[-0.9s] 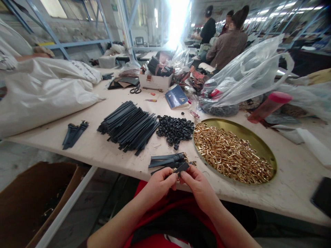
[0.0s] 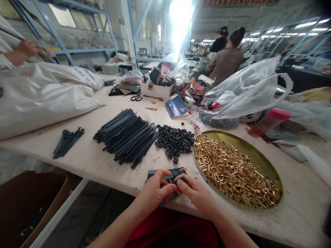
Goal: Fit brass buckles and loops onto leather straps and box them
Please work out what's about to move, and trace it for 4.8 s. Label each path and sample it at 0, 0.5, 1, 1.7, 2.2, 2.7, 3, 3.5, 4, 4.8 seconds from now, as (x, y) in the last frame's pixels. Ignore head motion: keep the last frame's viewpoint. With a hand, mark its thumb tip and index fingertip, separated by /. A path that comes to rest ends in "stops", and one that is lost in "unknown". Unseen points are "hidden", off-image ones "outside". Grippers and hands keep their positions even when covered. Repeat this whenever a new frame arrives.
black leather strap: (177, 180) (165, 171) (168, 175) (177, 179) (176, 182) (176, 185) (177, 194) (184, 192) (179, 204) (180, 212)
small black loop: hidden hidden (175, 168) (180, 175) (180, 178) (180, 182) (182, 186) (185, 193) hidden hidden
left hand: (176, 186)/(174, 183) (166, 172)/(166, 176) (168, 173)/(167, 179) (178, 182)/(176, 188) (176, 184)/(176, 190) (175, 188)/(177, 193) (179, 193)/(179, 198) (179, 193)/(176, 187) (181, 205)/(177, 205) (181, 217)/(180, 212)
right hand: (178, 178)/(177, 185) (178, 159)/(176, 160) (179, 169)/(175, 166) (183, 173)/(182, 167) (185, 177)/(180, 170) (185, 185)/(181, 178) (183, 190)/(180, 185) (195, 185)/(185, 191) (185, 201)/(183, 206) (185, 208)/(185, 210)

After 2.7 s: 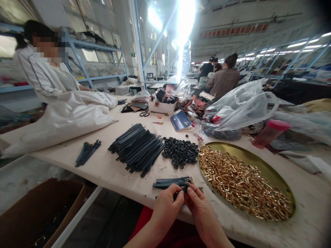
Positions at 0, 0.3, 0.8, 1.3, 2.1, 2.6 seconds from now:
black leather strap: (182, 189) (184, 197) (190, 195) (185, 205) (187, 215) (191, 219)
small black loop: (186, 187) (188, 190) (190, 195) hidden hidden hidden
left hand: (182, 191)/(183, 197) (185, 195)/(186, 201) (185, 196)/(183, 191) (188, 206)/(184, 208) (187, 218)/(187, 215) (191, 227)/(193, 222)
right hand: (190, 188)/(187, 184) (189, 192)/(186, 190) (198, 187)/(191, 194) (190, 202)/(189, 208) (191, 210)/(191, 213) (191, 218)/(191, 222)

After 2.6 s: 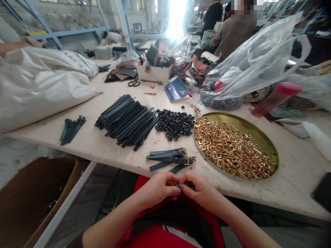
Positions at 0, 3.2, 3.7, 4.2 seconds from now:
bunch of buckled black straps: (169, 158) (82, 110) (70, 130) (18, 196)
small bunch of buckled black straps: (72, 129) (72, 129) (70, 131) (21, 197)
left hand: (181, 192)/(183, 187) (84, 119)/(86, 117) (70, 138)/(68, 139) (26, 194)/(31, 198)

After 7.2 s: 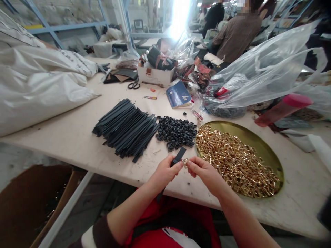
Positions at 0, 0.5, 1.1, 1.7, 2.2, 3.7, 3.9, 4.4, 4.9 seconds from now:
black leather strap: (175, 160) (173, 169) (174, 173) (170, 180) (170, 179) (179, 178) (179, 183) (175, 170) (171, 159)
brass buckle: (186, 163) (180, 173) (179, 172) (178, 171) (179, 171) (174, 181) (173, 183) (169, 170) (166, 159)
left hand: (182, 163)/(181, 165) (177, 173)/(178, 172) (175, 176)/(178, 175) (171, 182)/(173, 188) (169, 182)/(170, 188) (176, 183)/(175, 190) (175, 186)/(172, 193) (175, 172)/(168, 178) (170, 161)/(168, 164)
right hand: (187, 162)/(188, 168) (183, 169)/(177, 176) (179, 177)/(177, 177) (181, 171)/(181, 168) (181, 170)/(182, 169) (180, 179)/(179, 183) (178, 182)/(179, 184) (174, 169)/(175, 174) (173, 158)/(172, 163)

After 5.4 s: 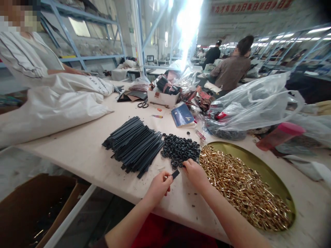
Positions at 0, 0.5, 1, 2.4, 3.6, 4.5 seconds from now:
black leather strap: (172, 176) (179, 185) (179, 194) (181, 202) (185, 214) (175, 199)
small black loop: hidden (184, 178) (183, 190) (184, 201) hidden hidden
left hand: (172, 177)/(171, 181) (176, 184)/(174, 190) (176, 194)/(175, 199) (182, 208)/(184, 205) (185, 221)/(191, 221) (158, 162)/(156, 163)
right hand: (184, 167)/(182, 168) (186, 179)/(186, 179) (185, 190)/(183, 188) (187, 196)/(191, 202) (188, 212)/(187, 213) (187, 185)/(187, 186)

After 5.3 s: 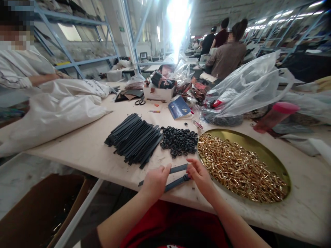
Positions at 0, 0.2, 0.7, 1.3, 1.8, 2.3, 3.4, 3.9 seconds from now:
black leather strap: (170, 172) (166, 186) (163, 187) (177, 179) (179, 180) (179, 169) (180, 172) (176, 171)
small black loop: hidden hidden hidden (186, 172) (188, 176) hidden hidden (176, 172)
left hand: (165, 173)/(169, 165) (173, 179)/(175, 180) (170, 176)/(173, 174) (178, 179)/(178, 186) (181, 183)/(183, 179) (179, 171)/(182, 176) (184, 174)/(184, 178) (183, 176)/(183, 178)
right hand: (189, 166)/(187, 163) (181, 158)/(179, 159) (181, 158)/(181, 159) (188, 171)/(188, 174) (181, 180)/(182, 181) (210, 153)/(210, 155) (199, 158)/(202, 162) (183, 180)/(184, 182)

